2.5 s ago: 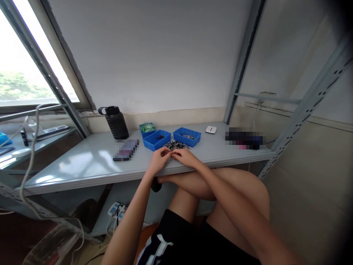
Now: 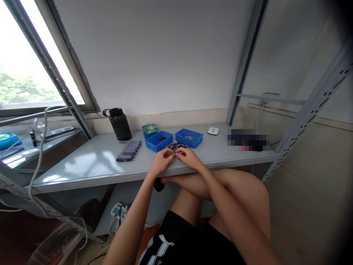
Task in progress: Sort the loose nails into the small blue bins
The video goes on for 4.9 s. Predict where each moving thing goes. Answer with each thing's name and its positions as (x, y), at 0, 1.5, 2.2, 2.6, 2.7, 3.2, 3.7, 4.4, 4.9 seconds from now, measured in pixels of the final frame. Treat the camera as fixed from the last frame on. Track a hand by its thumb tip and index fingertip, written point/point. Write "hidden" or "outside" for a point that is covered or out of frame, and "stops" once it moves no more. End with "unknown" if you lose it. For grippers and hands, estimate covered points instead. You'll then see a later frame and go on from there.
right hand: (177, 154)/(175, 155) (187, 154)/(184, 153) (188, 149)/(185, 148) (183, 151)/(181, 152) (183, 152)/(181, 152) (181, 155)/(178, 156) stops

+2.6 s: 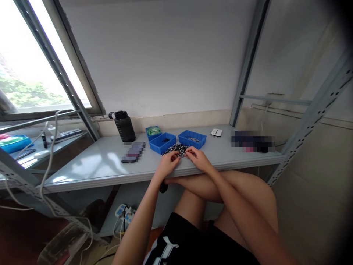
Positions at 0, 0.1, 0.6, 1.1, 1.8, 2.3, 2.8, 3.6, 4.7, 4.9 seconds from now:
right hand: (187, 153)/(185, 153) (187, 153)/(185, 154) (185, 156)/(182, 157) (185, 159)/(181, 159) (184, 159)/(181, 159) (184, 159)/(181, 160) (184, 159)/(181, 159) (185, 159)/(181, 159) (183, 157)/(181, 156) (184, 156)/(181, 155)

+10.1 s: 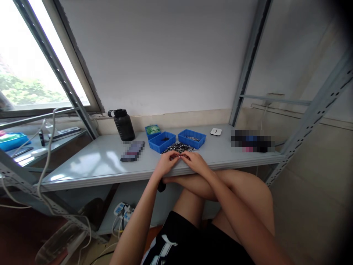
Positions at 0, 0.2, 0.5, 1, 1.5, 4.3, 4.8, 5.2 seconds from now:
left hand: (179, 157)/(181, 156) (179, 156)/(179, 155) (179, 158)/(180, 157) (180, 158)/(181, 157) (179, 157)/(181, 156) (178, 156)/(180, 155) (178, 155)/(179, 155) (170, 147)/(172, 149)

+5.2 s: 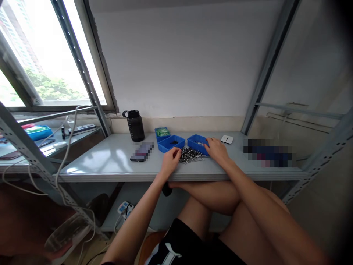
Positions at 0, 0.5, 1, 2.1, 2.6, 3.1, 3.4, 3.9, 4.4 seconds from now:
left hand: (180, 151)/(182, 154) (179, 156)/(178, 158) (179, 158)/(178, 160) (179, 156)/(179, 157) (185, 161)/(185, 163) (185, 162)/(185, 164) (187, 165)/(187, 166) (184, 160)/(185, 162) (184, 160)/(186, 163)
right hand: (205, 144)/(205, 143) (205, 151)/(203, 148) (196, 160)/(193, 159) (195, 161)/(194, 163) (191, 162)/(189, 163) (191, 164)/(188, 163) (192, 165)/(189, 165) (185, 164)/(185, 166) (185, 161)/(185, 164)

